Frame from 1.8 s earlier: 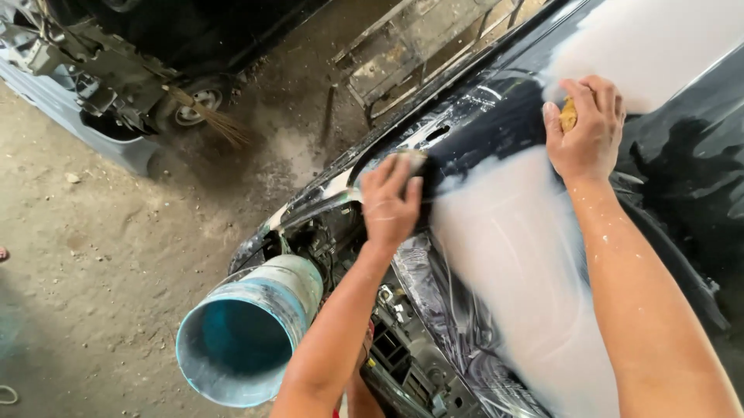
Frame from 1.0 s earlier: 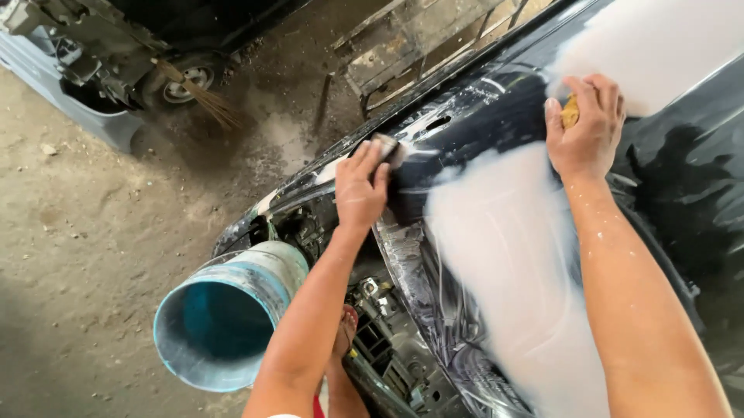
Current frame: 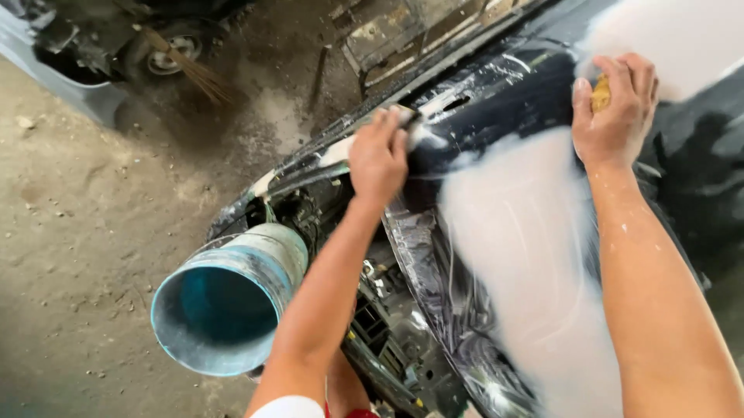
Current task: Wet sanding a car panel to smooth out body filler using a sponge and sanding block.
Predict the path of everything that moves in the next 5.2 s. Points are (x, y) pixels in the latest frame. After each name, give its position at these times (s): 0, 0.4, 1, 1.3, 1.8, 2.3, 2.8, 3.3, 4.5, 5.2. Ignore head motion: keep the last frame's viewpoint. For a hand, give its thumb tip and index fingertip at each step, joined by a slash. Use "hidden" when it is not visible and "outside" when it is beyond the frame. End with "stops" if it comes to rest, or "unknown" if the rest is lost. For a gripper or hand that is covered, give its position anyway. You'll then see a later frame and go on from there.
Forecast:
sanding block wrapped in sandpaper: (399, 123) (405, 165) (405, 131) (401, 124) (378, 153) (429, 148) (384, 135) (421, 114) (436, 105) (444, 101)
left hand: (401, 132)/(395, 108) (407, 186)/(403, 160) (410, 149)/(406, 122) (403, 138)/(400, 113) (382, 174)/(377, 149) (435, 170)/(432, 143) (388, 149)/(383, 125) (415, 134)/(424, 106) (428, 110)/(439, 93) (435, 107)/(448, 89)

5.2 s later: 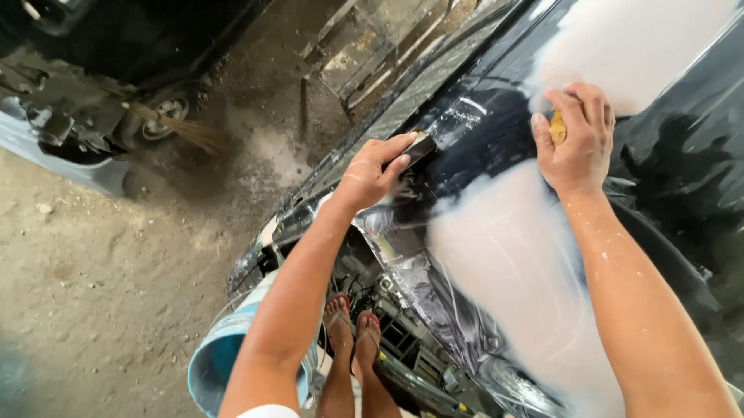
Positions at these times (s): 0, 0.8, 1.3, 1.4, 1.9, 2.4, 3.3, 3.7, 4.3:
sanding block wrapped in sandpaper: (413, 150) (400, 162) (381, 177) (414, 148) (407, 159) (377, 179) (418, 145) (422, 143) (379, 183)
left hand: (405, 158)/(414, 137) (395, 168)/(406, 146) (379, 181)/(393, 162) (407, 155)/(417, 134) (400, 167)/(409, 144) (372, 189)/(378, 166) (415, 152)/(423, 130) (417, 150)/(425, 129) (375, 189)/(384, 165)

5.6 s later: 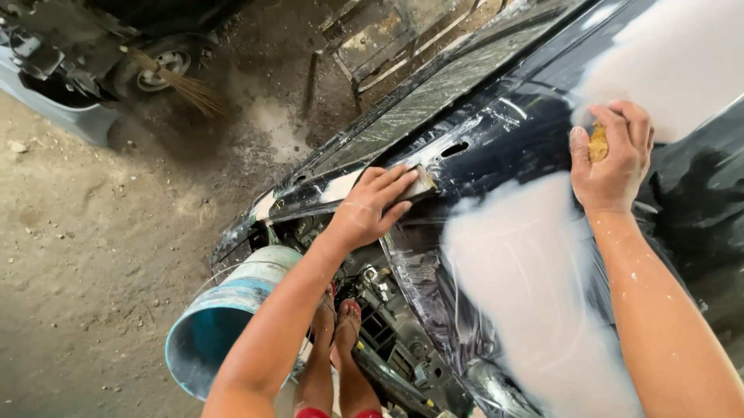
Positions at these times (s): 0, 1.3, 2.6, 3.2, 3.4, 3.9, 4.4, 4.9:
sanding block wrapped in sandpaper: (412, 183) (527, 218) stops
yellow sponge: (599, 142) (601, 142) (443, 165) (620, 123) stops
left hand: (407, 205)/(414, 172) (430, 189)/(429, 158) (441, 179)/(430, 144) (432, 216)/(408, 183) (450, 190)/(436, 149) (448, 207)/(432, 165) (432, 238)/(416, 201) (439, 208)/(424, 169)
right hand: (582, 126)/(592, 110) (583, 127)/(592, 110) (429, 152)/(423, 167) (602, 110)/(606, 92) stops

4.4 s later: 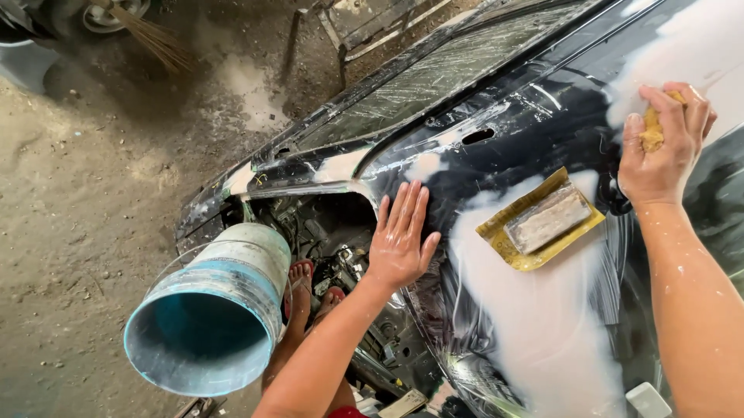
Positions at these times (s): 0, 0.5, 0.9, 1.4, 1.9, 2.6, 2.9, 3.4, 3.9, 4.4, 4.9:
sanding block wrapped in sandpaper: (544, 221) (544, 221) (544, 221) (544, 221) (544, 221) (546, 211) (463, 206) (408, 156) (402, 214) (412, 144) (408, 209)
left hand: (438, 233)/(425, 192) (450, 202)/(439, 158) (444, 225)/(430, 184) (439, 240)/(426, 201) (439, 233)/(423, 194) (568, 244)/(570, 195) (456, 225)/(462, 205) (410, 174)/(412, 152) (408, 233)/(410, 215) (421, 163)/(421, 139) (415, 229)/(412, 207)

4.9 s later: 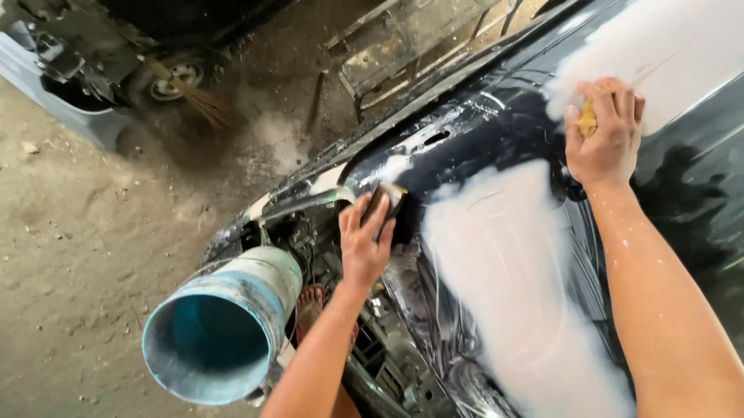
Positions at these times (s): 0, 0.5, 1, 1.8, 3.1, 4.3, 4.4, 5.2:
sanding block wrapped in sandpaper: (384, 203) (391, 152) (383, 157) (375, 154) (381, 150) (376, 154) (413, 135) (406, 145)
left hand: (391, 221)/(386, 200) (382, 167)/(394, 140) (374, 175)/(388, 143) (364, 160)/(380, 139) (371, 155)/(387, 137) (373, 157)/(387, 140) (403, 139)/(418, 123) (394, 160)/(408, 134)

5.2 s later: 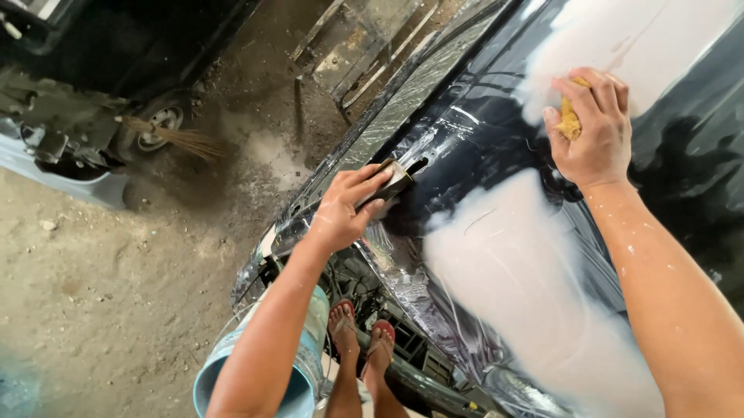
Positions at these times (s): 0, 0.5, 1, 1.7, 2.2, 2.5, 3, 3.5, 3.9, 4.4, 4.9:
sanding block wrapped in sandpaper: (388, 182) (392, 177) (402, 171) (401, 173) (476, 182) (488, 218) (380, 215) (402, 169) (397, 170) (367, 216) (355, 230)
left hand: (380, 202)/(387, 173) (382, 196)/(395, 165) (392, 191)/(406, 158) (393, 191)/(402, 161) (471, 209)/(477, 183) (486, 240)/(490, 220) (385, 231)/(379, 210) (396, 182)/(398, 156) (392, 184)/(396, 158) (365, 234)/(363, 209) (372, 245)/(356, 225)

